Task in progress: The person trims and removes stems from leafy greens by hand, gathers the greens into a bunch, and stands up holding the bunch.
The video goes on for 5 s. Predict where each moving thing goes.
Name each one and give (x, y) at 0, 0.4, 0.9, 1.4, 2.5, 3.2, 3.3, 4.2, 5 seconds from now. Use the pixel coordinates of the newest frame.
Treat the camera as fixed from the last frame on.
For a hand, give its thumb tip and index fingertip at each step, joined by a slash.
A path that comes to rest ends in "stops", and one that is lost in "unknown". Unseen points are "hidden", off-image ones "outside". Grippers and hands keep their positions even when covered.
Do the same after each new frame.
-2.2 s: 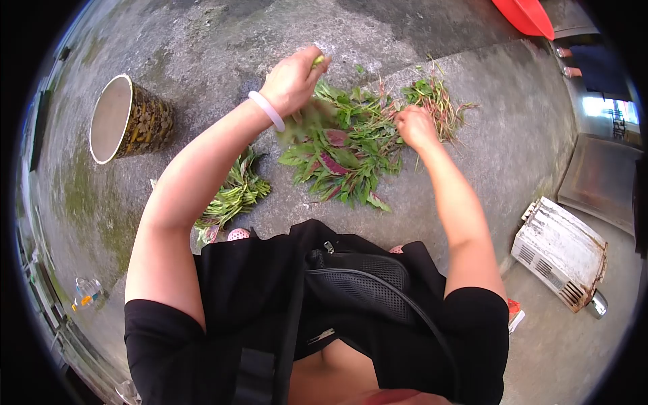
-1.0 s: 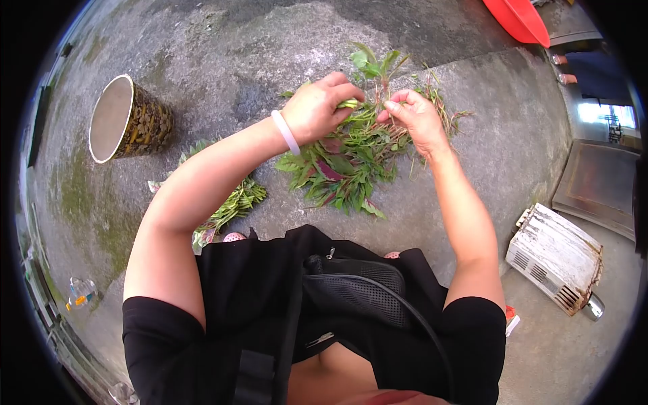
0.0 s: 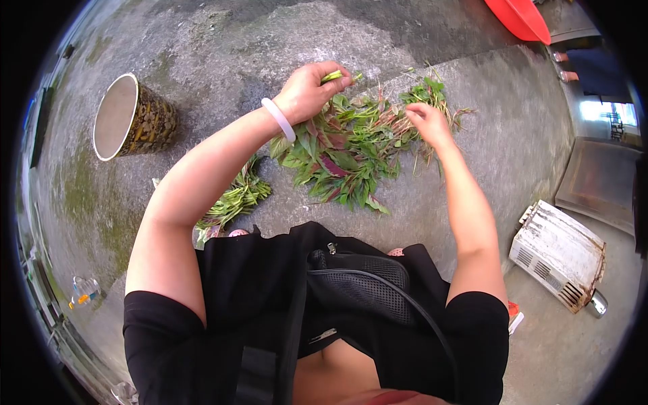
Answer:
bunch of trimmed leafy greens: (309, 122) (303, 117) (302, 119) (304, 130) (340, 138) (349, 140) (336, 133) (328, 143) (309, 123)
left hand: (347, 82)/(345, 83) (336, 81)/(337, 81) (336, 82)/(334, 80) (336, 95)/(332, 98) (385, 109)/(383, 112) (389, 107)/(384, 107) (375, 92)/(371, 96) (371, 112)/(370, 107) (343, 86)/(340, 84)
right hand: (408, 113)/(409, 108) (380, 100)/(377, 96) (384, 99)/(378, 97) (376, 118)/(367, 114) (437, 107)/(442, 88) (421, 102)/(418, 110) (421, 103)/(420, 109) (401, 127)/(400, 125) (422, 121)/(427, 108)

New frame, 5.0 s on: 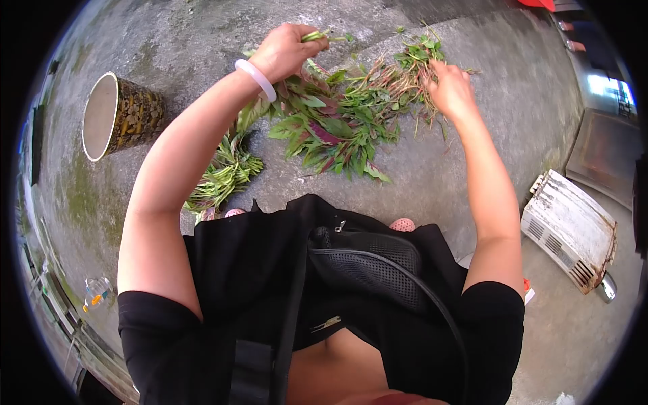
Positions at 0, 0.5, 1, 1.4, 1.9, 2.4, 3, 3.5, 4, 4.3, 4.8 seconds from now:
bunch of trimmed leafy greens: (289, 89) (306, 102) (286, 96) (184, 160) (203, 157) (203, 157) hidden hidden hidden hidden hidden
bunch of trimmed leafy greens: hidden hidden hidden hidden hidden (335, 52) (353, 75) (350, 117) (325, 108) (334, 164) (323, 137)
left hand: (323, 46)/(321, 46) (342, 79)/(338, 73) (328, 44)/(335, 36) (216, 147)/(208, 139) (225, 160)/(216, 140) (308, 76)/(317, 52) (382, 60)/(385, 55) (390, 76)/(391, 88) (345, 75)/(342, 72) (326, 163)/(337, 148) (334, 107)/(333, 96)
right hand: (419, 80)/(424, 66) (355, 90)/(359, 83) (418, 47)/(407, 42) (414, 93)/(417, 78) (365, 80)/(355, 73) (379, 56)/(380, 57) (440, 65)/(424, 69) (417, 57)/(403, 59) (461, 39)/(453, 37) (383, 82)/(375, 76) (395, 86)/(388, 82)

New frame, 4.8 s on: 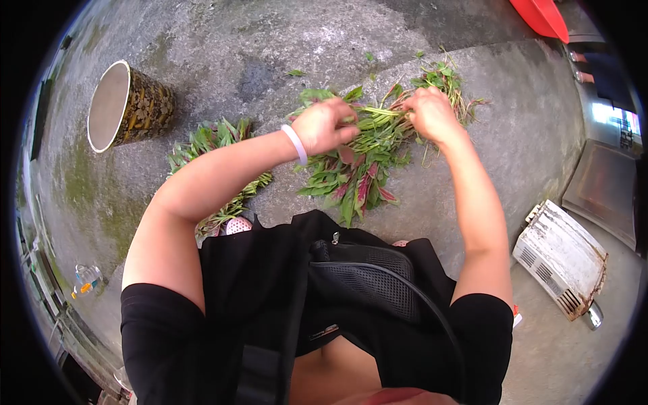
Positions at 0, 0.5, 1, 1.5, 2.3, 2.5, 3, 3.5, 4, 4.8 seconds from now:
bunch of trimmed leafy greens: (339, 160) (355, 147) (349, 134) (335, 141) (333, 141) (336, 143) (338, 137) (338, 138) (334, 111) (342, 127)
bunch of stems with roots: hidden hidden hidden hidden hidden (405, 114) (419, 86) (436, 95) (441, 90) (439, 95)
left hand: (354, 131)/(353, 120) (398, 125)/(398, 118) (395, 101)/(399, 107) (377, 98)/(373, 101) (363, 124)/(358, 115) (354, 134)/(351, 124) (368, 127)/(373, 115) (368, 131)/(378, 114) (379, 67)/(382, 55) (390, 97)/(391, 89)
right hand: (413, 114)/(406, 110) (439, 109)/(430, 105) (437, 91)/(418, 94) (395, 104)/(395, 100) (459, 105)/(454, 105) (417, 118)/(414, 113) (436, 88)/(425, 85) (442, 84)/(430, 88) (434, 83)/(417, 81) (422, 90)/(416, 92)

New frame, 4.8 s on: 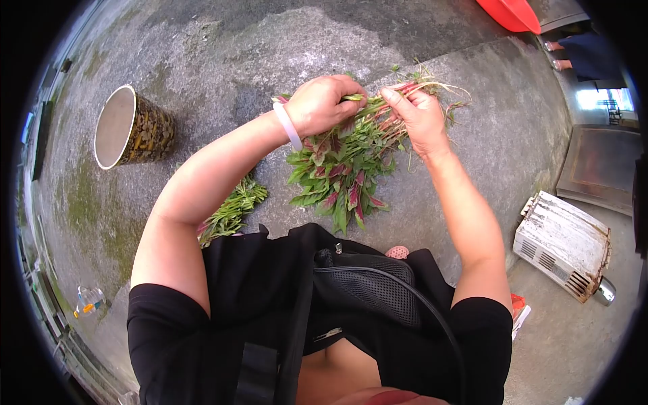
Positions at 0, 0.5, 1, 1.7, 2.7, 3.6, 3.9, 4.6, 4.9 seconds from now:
bunch of trimmed leafy greens: (324, 137) (322, 134) (325, 136) (316, 157) (208, 186) hidden hidden hidden hidden
pile of green and purple leafy greens: (344, 164) (344, 164) (344, 164) (344, 164) (344, 164) (344, 164) (340, 136) (346, 142) (346, 142)
bunch of stems with roots: (403, 95) (403, 90) (387, 112) (399, 92) (410, 114) hidden hidden hidden hidden
left hand: (360, 102)/(361, 96) (365, 91)/(367, 99) (358, 93)/(352, 92) (359, 99)/(357, 110) (206, 47)/(209, 43) (326, 145)/(334, 128) (348, 62)/(349, 50) (337, 148)/(344, 139) (336, 130)/(342, 120)
right hand: (386, 92)/(382, 96) (398, 80)/(386, 85) (372, 97)/(367, 96) (390, 81)/(384, 84) (416, 104)/(414, 100) (361, 171)/(343, 154) (360, 145)/(361, 133) (387, 148)/(387, 145) (393, 141)/(393, 137)

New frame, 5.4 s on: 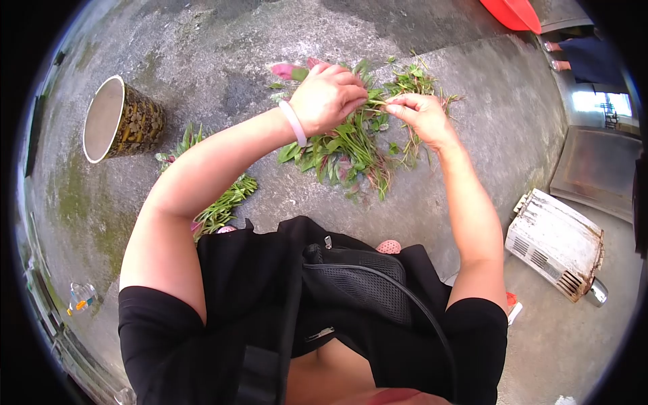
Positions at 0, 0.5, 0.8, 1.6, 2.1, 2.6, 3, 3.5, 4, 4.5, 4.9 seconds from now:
bunch of trimmed leafy greens: (316, 86) (285, 95) (271, 103) (270, 125) (292, 137) (298, 141) (313, 123) (293, 112) (305, 126) (322, 113) (308, 127)
left hand: (360, 103)/(363, 95) (317, 50)/(314, 54) (312, 62)/(304, 60) (314, 86)/(305, 87) (328, 113)/(331, 102) (336, 116)/(339, 108) (344, 130)/(359, 119) (319, 71)/(312, 73) (336, 106)/(332, 98) (344, 128)/(359, 115) (337, 82)/(331, 84)
right hand: (388, 109)/(385, 105) (378, 109)/(378, 109) (405, 100)/(401, 101) (436, 124)/(443, 123) (380, 147)/(380, 145) (380, 140)/(379, 135) (368, 130)/(369, 124) (407, 111)/(409, 103) (378, 143)/(377, 138) (381, 130)/(381, 124) (360, 132)/(364, 129)

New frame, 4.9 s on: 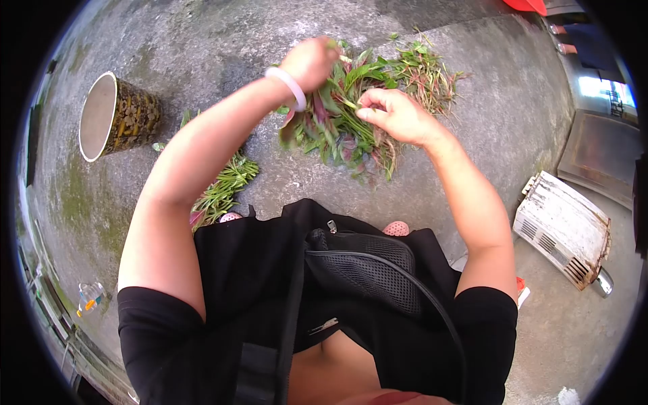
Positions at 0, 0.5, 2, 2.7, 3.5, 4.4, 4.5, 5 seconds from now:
bunch of trimmed leafy greens: (309, 106) (308, 117) (297, 112) (327, 93) (316, 103) (306, 144) (301, 146) (326, 117)
left hand: (338, 58)/(331, 61) (341, 90)/(334, 88) (327, 78)/(332, 72) (347, 99)/(360, 88) (346, 109)/(356, 99) (332, 140)/(337, 129) (333, 137)/(345, 124) (348, 125)/(363, 116)
right hand: (364, 110)/(368, 106) (378, 121)/(377, 113) (377, 139)/(378, 131) (383, 105)/(388, 105) (383, 102)/(383, 112) (389, 134)/(384, 126) (387, 137)/(382, 131) (380, 124)/(377, 117)

